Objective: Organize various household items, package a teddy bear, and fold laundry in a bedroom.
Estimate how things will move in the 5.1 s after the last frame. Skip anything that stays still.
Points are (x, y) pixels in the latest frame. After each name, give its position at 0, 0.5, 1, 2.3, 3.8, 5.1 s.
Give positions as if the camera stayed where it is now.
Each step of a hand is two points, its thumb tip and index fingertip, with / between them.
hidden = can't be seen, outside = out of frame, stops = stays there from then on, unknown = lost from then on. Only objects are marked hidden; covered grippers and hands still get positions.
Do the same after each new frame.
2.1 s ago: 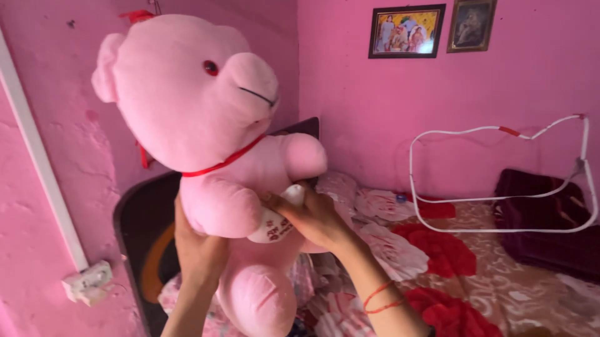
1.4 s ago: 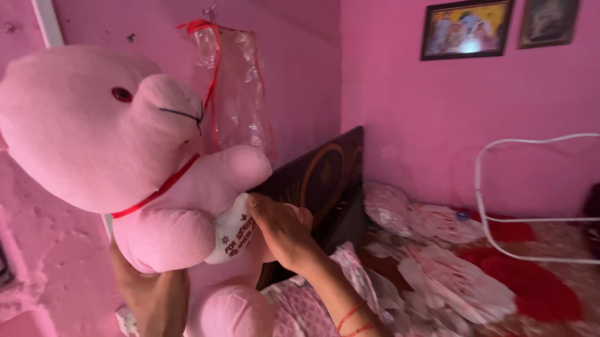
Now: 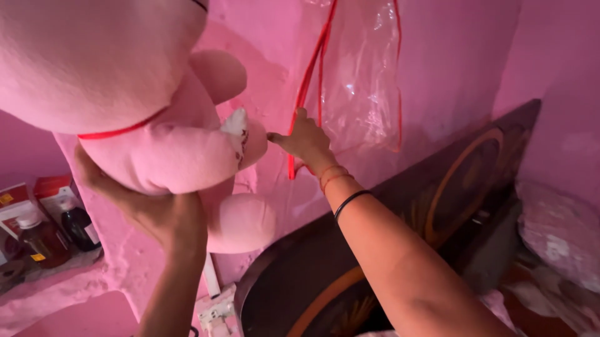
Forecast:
pink teddy bear: (150, 126) (169, 124) (199, 107) (269, 158) (293, 79) (329, 88)
clear plastic bag with red zipper: (349, 80) (359, 90) (346, 88) (390, 80) (391, 72) (363, 77)
left hand: (195, 147)/(78, 148) (214, 153)/(93, 147) (207, 120)/(127, 85) (215, 170)/(229, 101) (248, 76)/(235, 55) (293, 112)/(283, 110)
right hand: (266, 139)/(300, 110) (296, 132)/(311, 124) (311, 78)/(295, 85) (339, 91)/(338, 84) (374, 70)/(375, 69) (330, 94)/(342, 72)

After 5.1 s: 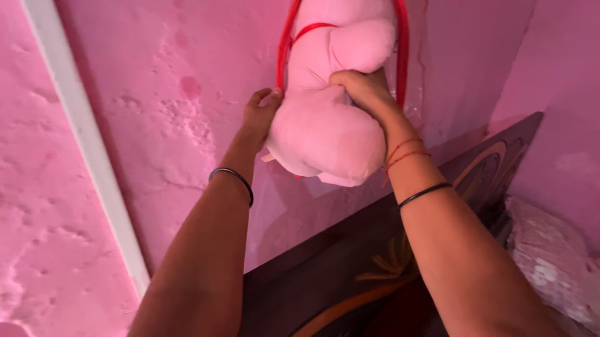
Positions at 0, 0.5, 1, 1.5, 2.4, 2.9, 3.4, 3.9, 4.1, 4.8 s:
pink teddy bear: (333, 70) (371, 43) (360, 71) (343, 71) (333, 38) stops
clear plastic bag with red zipper: (361, 61) (366, 70) (335, 76) (333, 76) (317, 76) (325, 72) (332, 68) (323, 59) (320, 55) (325, 59)
left hand: (284, 95)/(270, 92) (277, 110)/(281, 111) (249, 94)/(254, 93) (300, 121)/(277, 89) (253, 114)/(221, 97) outside outside outside outside outside
right hand: (334, 76)/(345, 52) (363, 51)/(367, 51) (353, 75)/(386, 45) (322, 101)/(369, 77) outside unknown

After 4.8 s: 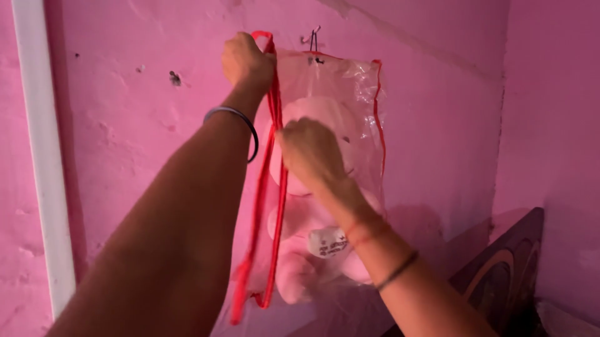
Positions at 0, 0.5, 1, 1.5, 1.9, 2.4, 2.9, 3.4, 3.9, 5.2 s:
clear plastic bag with red zipper: (319, 173) (323, 155) (314, 159) (315, 154) (328, 164) (308, 194) (308, 194) (308, 194) (308, 194) hidden
left hand: (271, 58)/(254, 52) (282, 100)/(260, 91) (274, 211)/(261, 217) (276, 228)/(252, 207) (302, 289)/(271, 258) outside/(272, 305) outside outside outside outside
right hand: (287, 137)/(289, 140) (277, 245)/(273, 242) (269, 285)/(270, 283) (260, 313)/(262, 302) (281, 314)/(295, 310) outside outside outside outside outside

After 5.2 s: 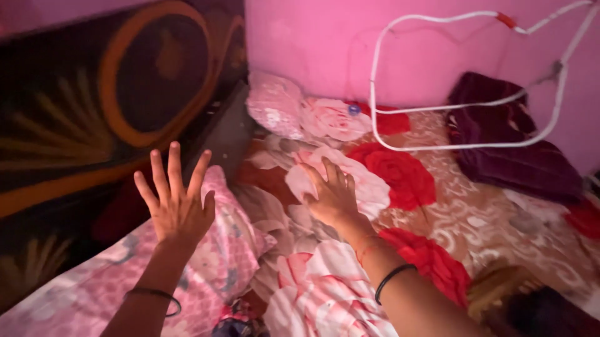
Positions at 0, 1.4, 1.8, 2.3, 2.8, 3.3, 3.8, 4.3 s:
left hand: (211, 193)/(206, 151) (314, 204)/(306, 174) (313, 203)/(304, 185) (308, 224)/(296, 202) (302, 240)/(288, 220) (304, 225)/(295, 211) (313, 169)/(308, 157) (305, 168)/(299, 156)
right hand: (303, 194)/(303, 163) (351, 193)/(357, 167) (344, 194)/(347, 172) (337, 193)/(340, 172) (330, 191)/(337, 172) (323, 190)/(335, 172) (316, 192)/(330, 173) (317, 186)/(324, 177)

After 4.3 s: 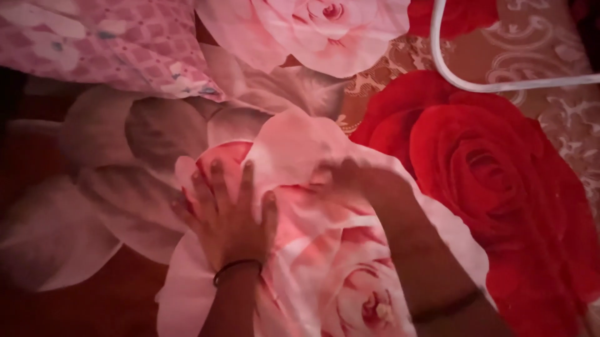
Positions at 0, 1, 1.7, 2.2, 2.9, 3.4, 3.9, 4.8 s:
small container with blue lid: hidden (319, 33) (319, 33) (319, 33) (319, 33) (317, 56) (295, 75) (272, 196)
left hand: (272, 200)/(246, 167) (235, 249)/(204, 220) (246, 183)/(214, 153) (234, 177)/(208, 143) (242, 194)/(218, 159) (245, 194)/(222, 161) (258, 183)/(233, 152) (253, 178)/(230, 151)
right hand: (310, 219)/(315, 172) (272, 133)/(293, 105) (266, 73)/(294, 60) (289, 53)/(313, 51) (344, 55)/(374, 32) (328, 55)/(351, 46) (316, 67)/(324, 58) (260, 222)/(282, 179)

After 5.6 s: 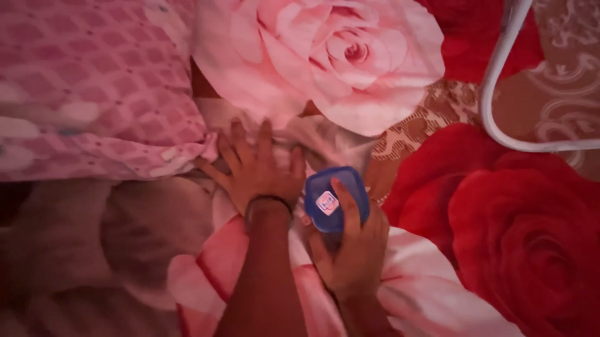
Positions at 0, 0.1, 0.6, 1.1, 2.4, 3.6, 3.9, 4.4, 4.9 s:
small container with blue lid: (335, 200) (338, 205) (336, 198) (349, 165) (373, 238) (372, 204) (376, 195) (393, 159) (395, 152)
left hand: (296, 153)/(264, 118) (300, 156)/(265, 119) (301, 195)/(283, 160) (318, 210)/(297, 176) (319, 185)/(300, 153) (326, 256)/(305, 223) (331, 304)/(308, 268) (340, 266)/(321, 231) (342, 264)/(323, 229)
right hand: (309, 225)/(342, 180) (310, 231)/(342, 185) (311, 221)/(338, 178) (323, 184)/(349, 147) (353, 266)/(377, 220) (352, 228)/(376, 190) (355, 213)/(380, 180) (371, 175)/(399, 146) (375, 168)/(404, 141)

